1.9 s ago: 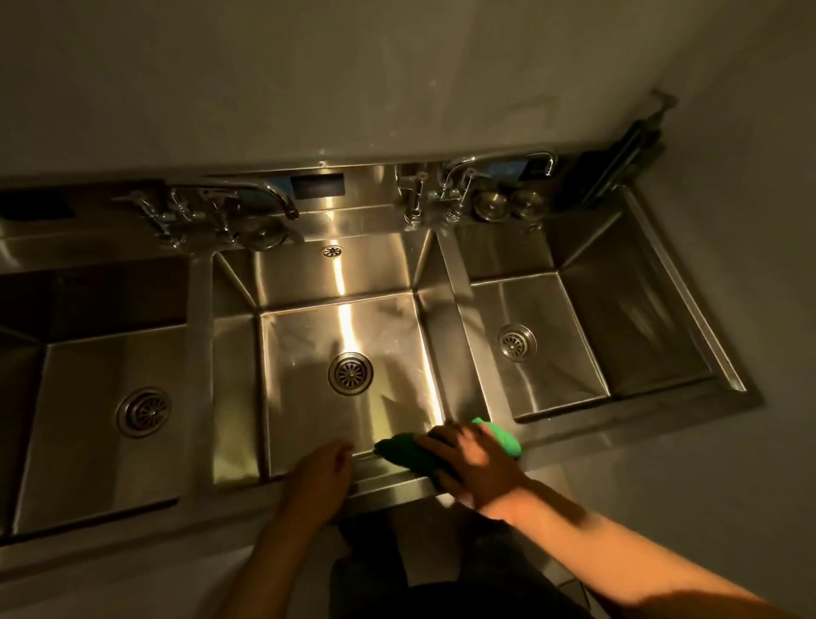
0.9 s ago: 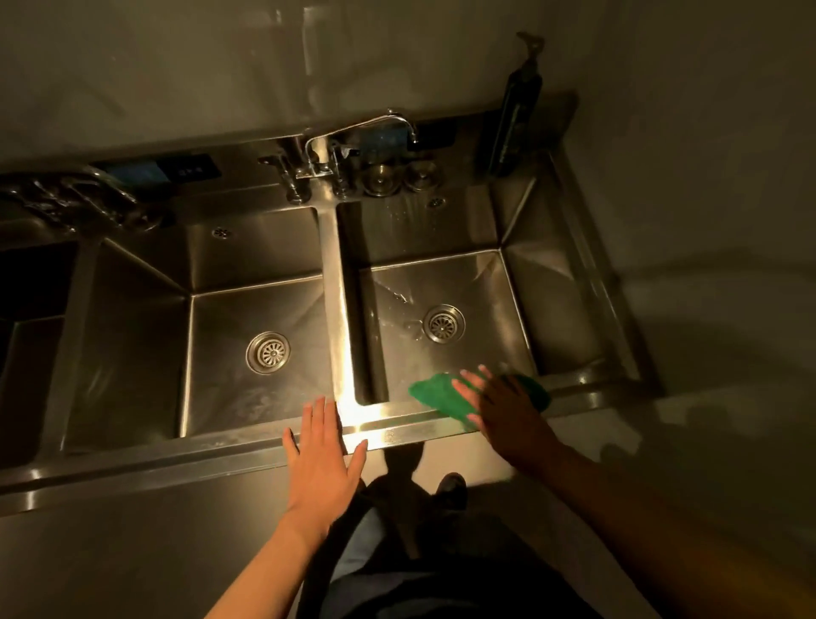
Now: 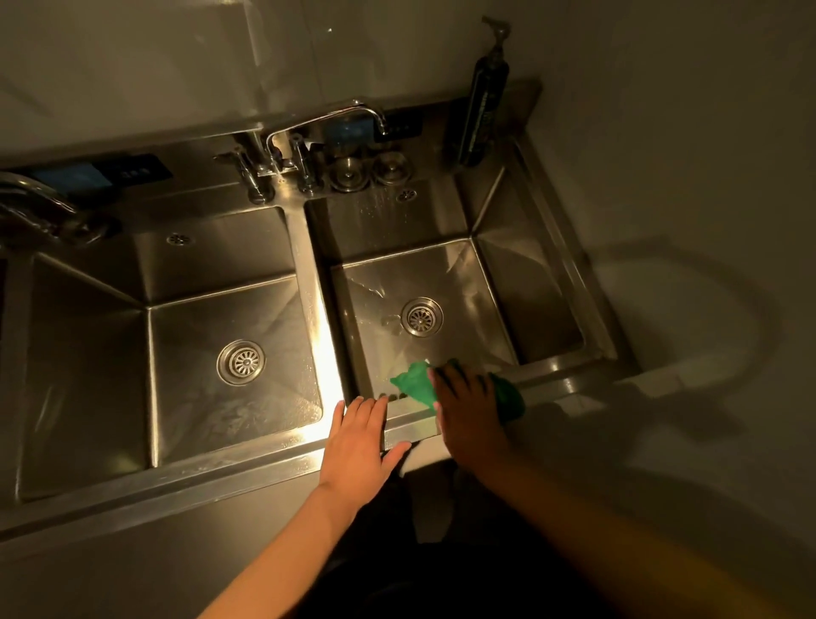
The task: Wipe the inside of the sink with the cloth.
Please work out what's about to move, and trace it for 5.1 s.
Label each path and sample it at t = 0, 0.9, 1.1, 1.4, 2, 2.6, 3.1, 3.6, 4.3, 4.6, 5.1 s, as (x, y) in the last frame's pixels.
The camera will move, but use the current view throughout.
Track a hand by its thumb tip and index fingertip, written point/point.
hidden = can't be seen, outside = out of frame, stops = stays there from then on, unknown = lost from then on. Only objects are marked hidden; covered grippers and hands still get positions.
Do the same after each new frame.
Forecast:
green cleaning cloth: (453, 388) (564, 354) (576, 349) (579, 299) (568, 264) (525, 186) (512, 162) (531, 203) (555, 324) (472, 360) (390, 332)
left hand: (408, 436)/(384, 399) (551, 403)/(522, 357) (566, 399)/(536, 357) (540, 360)/(520, 333) (540, 347)/(514, 340) (591, 318)/(552, 281) (588, 303)/(561, 267) (566, 323)/(544, 289) (504, 359)/(488, 332) (433, 381)/(416, 355) (323, 330)/(316, 301)
right hand: (439, 408)/(434, 370) (560, 375)/(547, 345) (567, 366)/(552, 337) (586, 316)/(581, 287) (567, 308)/(575, 274) (529, 221)/(533, 195) (518, 189)/(519, 166) (537, 238)/(540, 211) (551, 358)/(550, 332) (481, 370)/(475, 350) (398, 319)/(398, 305)

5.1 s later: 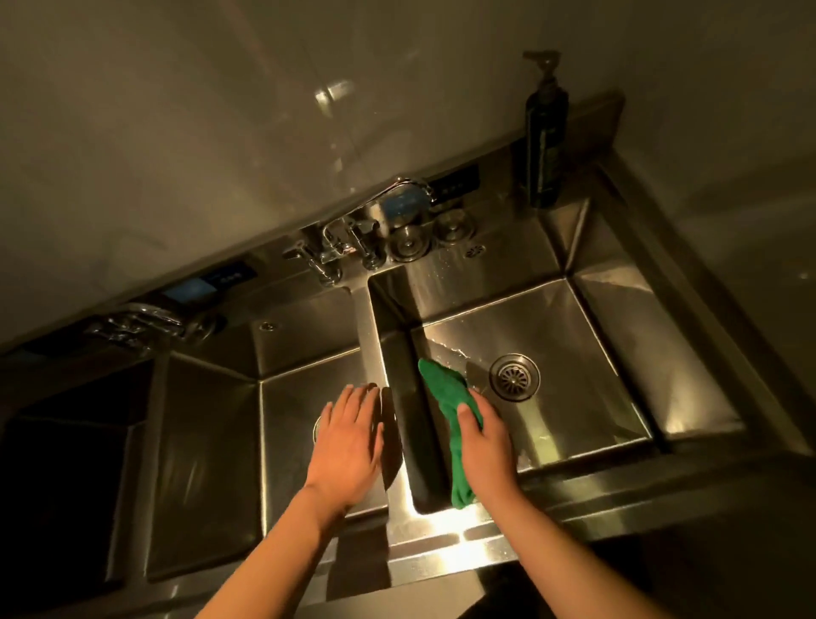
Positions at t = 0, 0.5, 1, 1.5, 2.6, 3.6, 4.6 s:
green cleaning cloth: (455, 421) (416, 403) (405, 335) (412, 336) (406, 330) (446, 378) (458, 462)
left hand: (380, 423)/(375, 387) (390, 351)/(390, 320) (393, 307)/(371, 283) (388, 313)/(370, 285) (389, 312)/(372, 285) (383, 313)/(367, 285) (451, 495)/(448, 479)
right hand: (463, 406)/(464, 386) (406, 412)/(422, 388) (391, 343)/(400, 322) (403, 349)/(413, 335) (393, 354)/(398, 332) (445, 365)/(436, 353) (464, 484)/(445, 471)

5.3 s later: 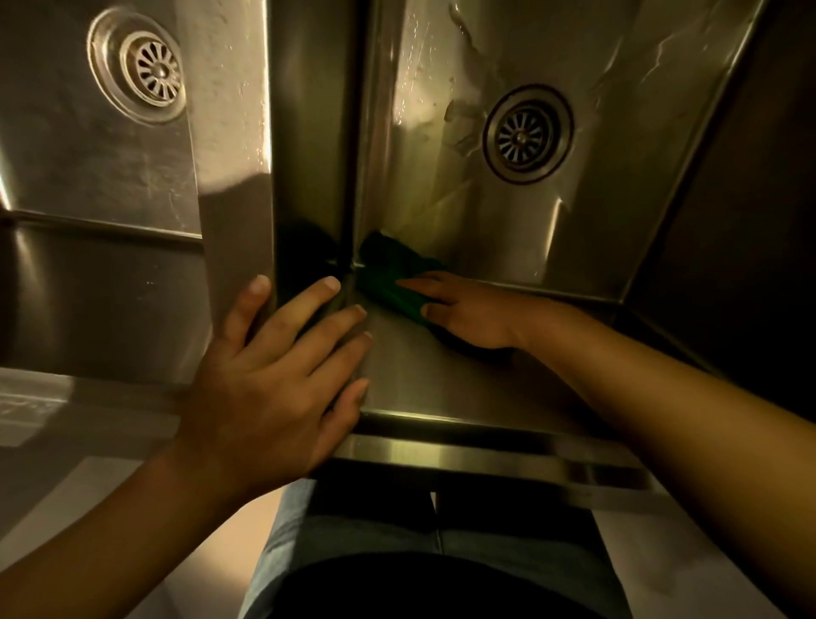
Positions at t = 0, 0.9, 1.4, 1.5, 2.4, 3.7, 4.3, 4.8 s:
green cleaning cloth: (402, 283) (572, 337) (522, 319) (523, 311) (662, 290) outside (715, 300) (644, 134)
left hand: (355, 361)/(353, 323) (499, 387)/(483, 373) (608, 433)/(528, 388) (610, 432)/(528, 387) (730, 455)/(629, 386) (710, 418)/(629, 381) (695, 398)/(656, 387) (537, 243)/(545, 186)
right hand: (425, 305)/(404, 277) (593, 364)/(565, 329) (542, 341)/(515, 312) (545, 332)/(520, 303) (676, 344)/(654, 315) outside (704, 341)/(698, 312) (687, 198)/(622, 145)

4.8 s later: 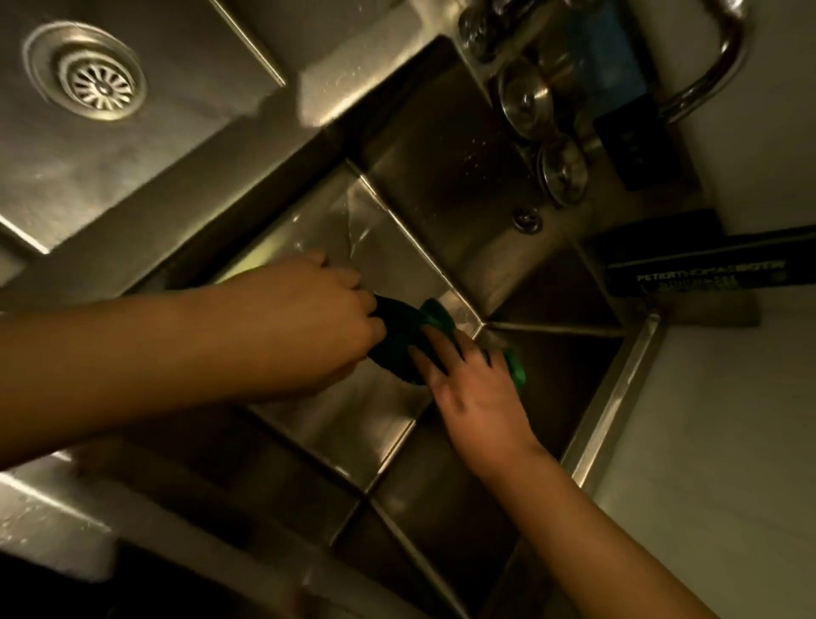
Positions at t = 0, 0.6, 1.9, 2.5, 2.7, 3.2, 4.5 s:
green cleaning cloth: (427, 341) (443, 139) (525, 283) (488, 192) (472, 167) (441, 118) (311, 315)
left hand: (370, 349)/(379, 330) (313, 249)/(309, 245) (328, 265)/(310, 255) (321, 266)/(302, 253) (317, 267)/(298, 251) (304, 273)/(295, 251) (318, 267)/(289, 248)
right hand: (437, 386)/(416, 341) (456, 196)/(444, 154) (542, 320)/(523, 296) (480, 236)/(457, 198) (459, 211)/(443, 176) (421, 146)/(408, 141) (257, 361)/(244, 327)

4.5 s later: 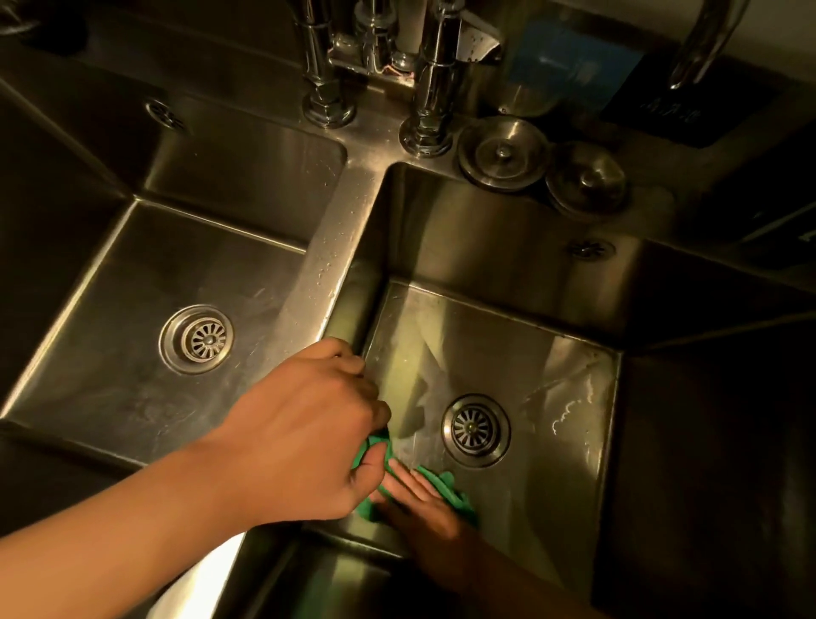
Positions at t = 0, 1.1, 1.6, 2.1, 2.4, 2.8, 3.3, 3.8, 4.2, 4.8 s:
green cleaning cloth: (405, 485) (533, 342) (403, 382) (441, 452) (436, 442) (413, 506) (584, 461) (495, 341) (391, 425) (564, 459)
right hand: (399, 512)/(372, 485) (507, 374)/(531, 340) (373, 427)/(373, 385) (463, 457)/(456, 425) (404, 475)/(402, 414) (409, 553)/(381, 495) (552, 483)/(568, 434) (458, 353)/(478, 317) (361, 465)/(355, 414) (543, 491)/(551, 440)

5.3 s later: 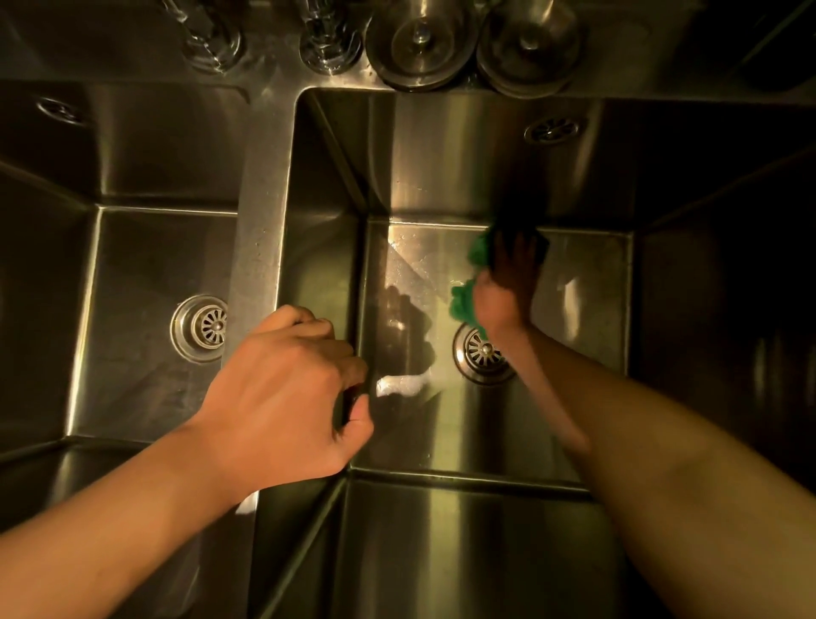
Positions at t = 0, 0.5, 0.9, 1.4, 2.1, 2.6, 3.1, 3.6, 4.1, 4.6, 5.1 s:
green cleaning cloth: (501, 265) (398, 395) (544, 402) (512, 269) (439, 445) (583, 347) (457, 271) (412, 427) (578, 461) (595, 505) hidden
left hand: (363, 399)/(344, 400) (363, 400)/(343, 402) (362, 396)/(343, 402) (364, 400)/(343, 403) (366, 397)/(341, 406) (366, 397)/(340, 404) (365, 395)/(341, 400) (368, 393)/(338, 403) (365, 396)/(329, 404) (364, 401)/(322, 414) outside/(481, 445)
right hand: (488, 276)/(499, 240) (406, 432)/(380, 393) (559, 438)/(538, 385) (502, 277)/(511, 240) (466, 475)/(429, 449) (592, 360)/(583, 313) (455, 296)/(448, 249) (429, 458)/(393, 432) (589, 485)/(557, 464) (584, 481)/(559, 437) (604, 590)/(596, 534)

